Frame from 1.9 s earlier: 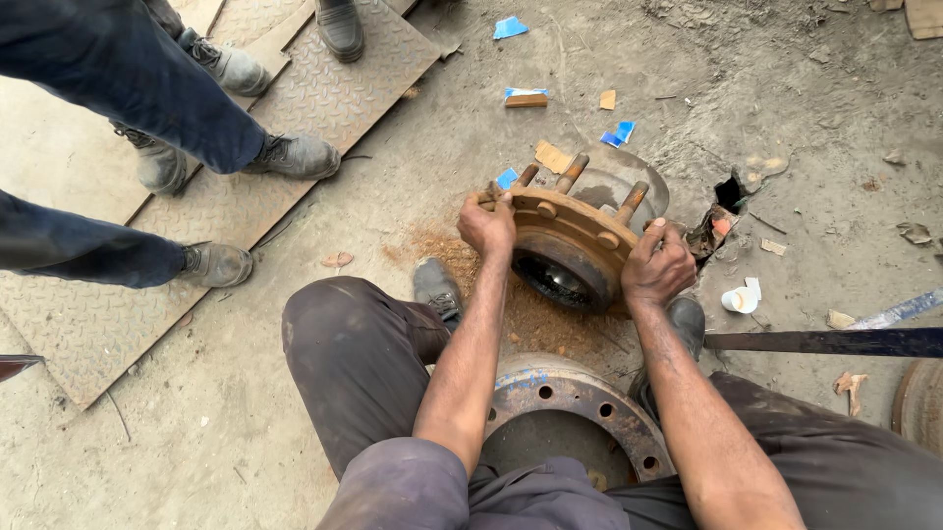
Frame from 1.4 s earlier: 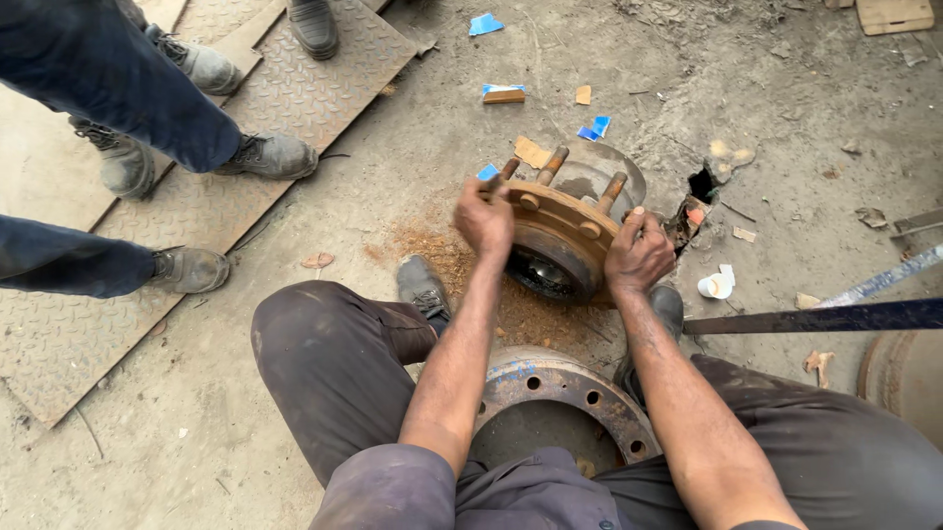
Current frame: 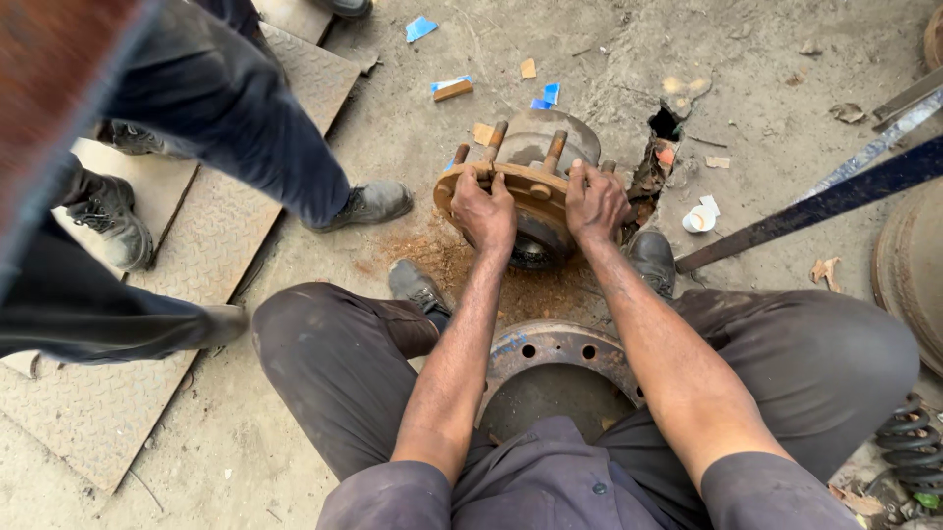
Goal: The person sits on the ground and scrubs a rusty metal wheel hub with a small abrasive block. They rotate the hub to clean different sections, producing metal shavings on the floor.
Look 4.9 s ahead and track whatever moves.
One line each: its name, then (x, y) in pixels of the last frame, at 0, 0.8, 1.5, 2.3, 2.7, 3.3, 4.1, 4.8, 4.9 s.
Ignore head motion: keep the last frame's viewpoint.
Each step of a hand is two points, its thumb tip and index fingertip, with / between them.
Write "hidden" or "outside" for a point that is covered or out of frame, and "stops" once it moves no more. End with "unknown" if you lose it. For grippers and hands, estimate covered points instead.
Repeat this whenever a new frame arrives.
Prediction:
small brown abrasive block: (480, 172) (512, 171) (548, 180) (591, 189) (591, 192) (591, 194) (552, 176) hidden hidden
left hand: (497, 179)/(487, 180) (524, 178)/(518, 177) (538, 175)/(540, 166) (522, 168)/(510, 144) (526, 168)/(521, 152) (525, 168)/(524, 155) (537, 201)/(537, 158) stops
right hand: (579, 165)/(584, 167) (556, 166)/(562, 164) (583, 186)/(583, 145) (592, 201)/(595, 189) (588, 199)/(592, 190) (594, 198)/(587, 191) (559, 180)/(559, 180) (543, 181)/(545, 168) (557, 188)/(555, 177)

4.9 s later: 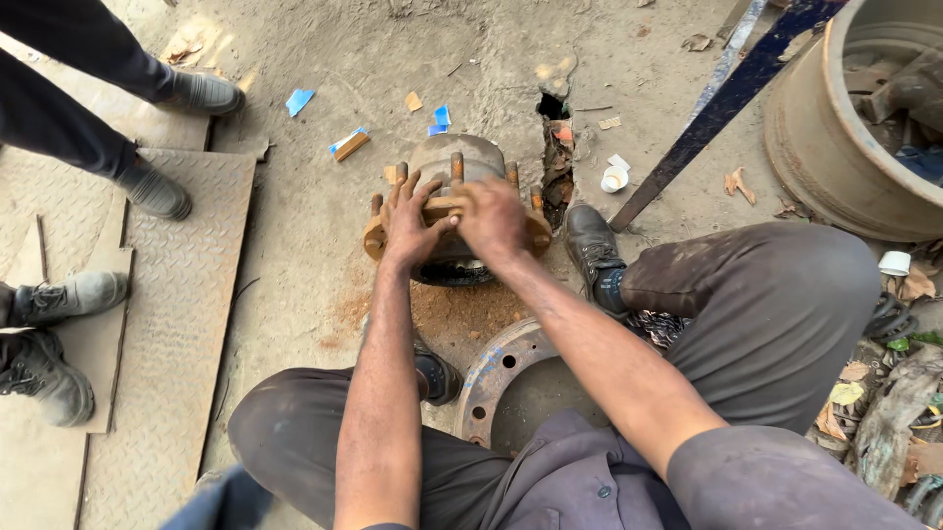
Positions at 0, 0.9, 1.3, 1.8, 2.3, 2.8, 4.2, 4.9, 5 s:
small brown abrasive block: hidden (534, 208) (552, 214) (555, 215) (548, 209) (541, 205) (542, 233) (532, 216) (532, 214)
right hand: (473, 200)/(466, 191) (526, 202)/(526, 200) (546, 213)/(546, 213) (550, 218)/(549, 220) (549, 214)/(547, 214) (540, 209)/(542, 212) (543, 236)/(541, 233) (532, 218)/(532, 215) (533, 216)/(533, 211)

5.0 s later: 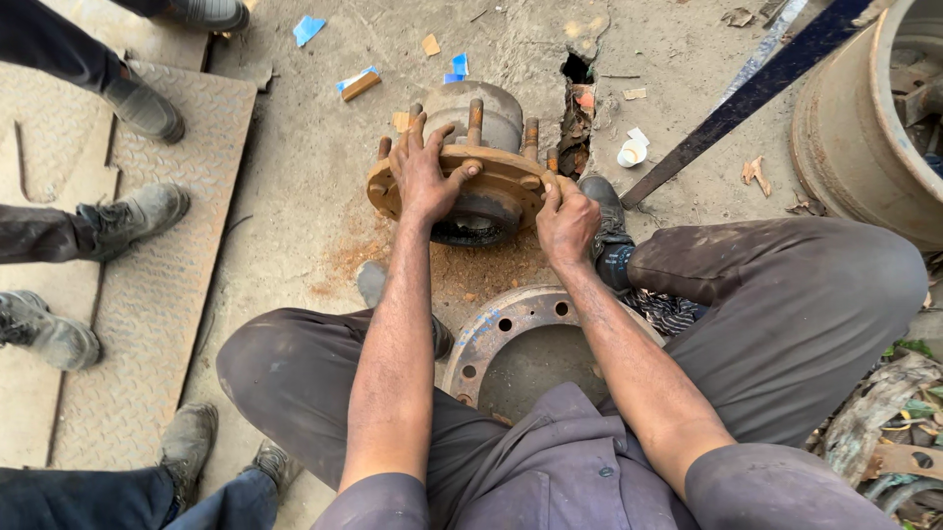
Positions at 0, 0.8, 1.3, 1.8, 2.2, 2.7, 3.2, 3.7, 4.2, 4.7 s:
right hand: (552, 183)/(552, 178) (546, 178)/(545, 186) (547, 180)/(548, 180) (552, 176)/(550, 181) (548, 193)/(545, 200) (541, 195)/(537, 194) stops

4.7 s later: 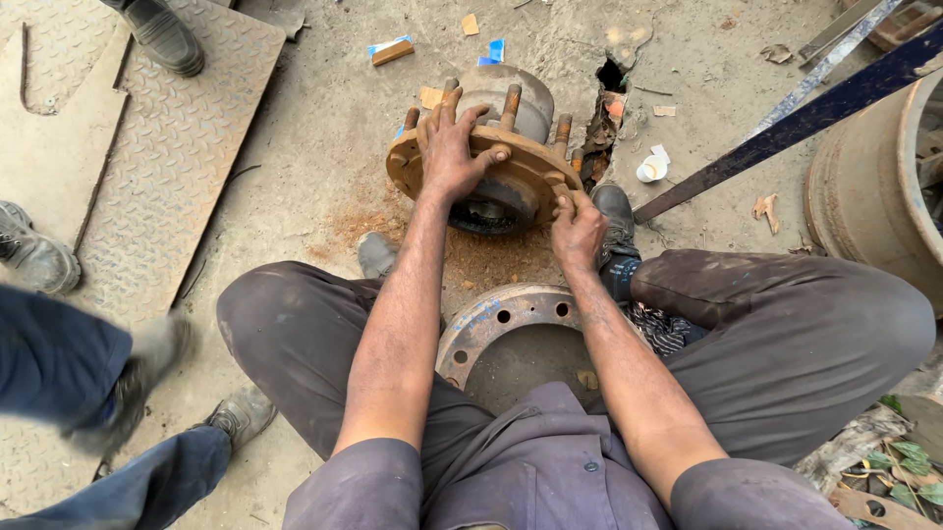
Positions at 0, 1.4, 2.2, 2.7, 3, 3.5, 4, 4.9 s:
small brown abrasive block: (561, 190) (568, 193) (558, 187) (564, 187) (547, 175) (523, 153) (522, 147) (534, 147)
right hand: (564, 196)/(559, 193) (570, 196)/(565, 194) (566, 192)/(563, 190) (567, 191)/(565, 190) (555, 185)/(554, 179) (527, 161)/(524, 167) (527, 155)/(533, 144) (507, 150)/(507, 132)

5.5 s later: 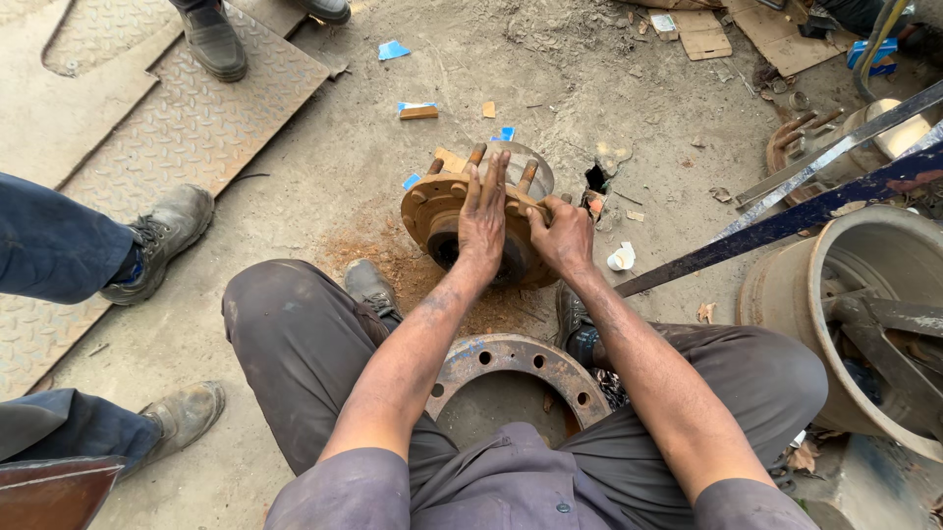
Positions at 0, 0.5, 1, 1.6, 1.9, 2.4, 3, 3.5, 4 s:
small brown abrasive block: (539, 209) (548, 209) (548, 210) (528, 203) (525, 201) (527, 193) (545, 205) (534, 204) (532, 206)
left hand: (482, 220)/(500, 168) (491, 231)/(501, 185) (497, 206)/(497, 195) (486, 178)/(481, 180) (486, 187)/(478, 176) (488, 183)/(488, 178) (488, 182)/(487, 177) (487, 188)/(489, 183) (486, 191)/(489, 183)

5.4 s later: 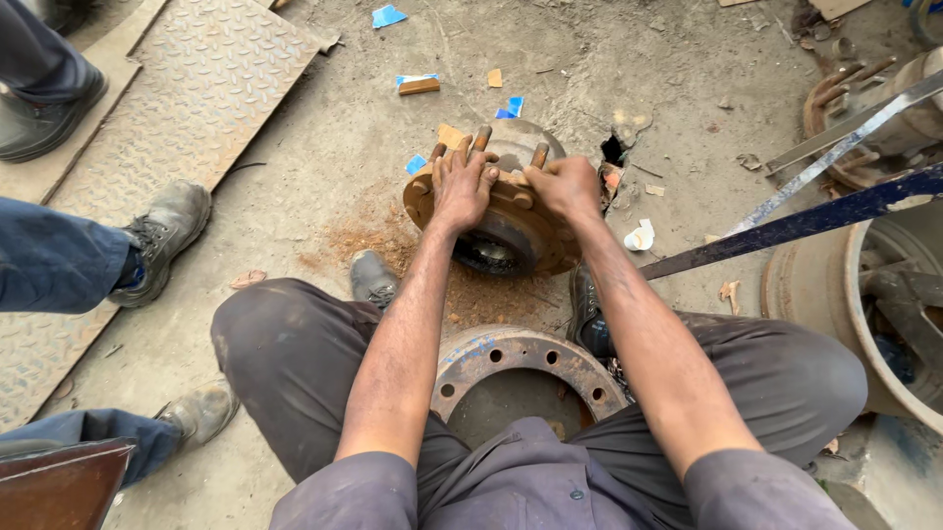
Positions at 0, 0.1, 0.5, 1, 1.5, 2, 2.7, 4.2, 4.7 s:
small brown abrasive block: (522, 177) (550, 192) (519, 179) (529, 185) (551, 190) (513, 181) (541, 190) (561, 202) (553, 200)
right hand: (532, 178)/(538, 193) (556, 190)/(561, 208) (529, 178)/(536, 193) (540, 182)/(549, 203) (559, 187)/(564, 208) (524, 172)/(531, 187) (548, 192)/(558, 216) (567, 201)/(571, 222) (562, 197)/(575, 221)

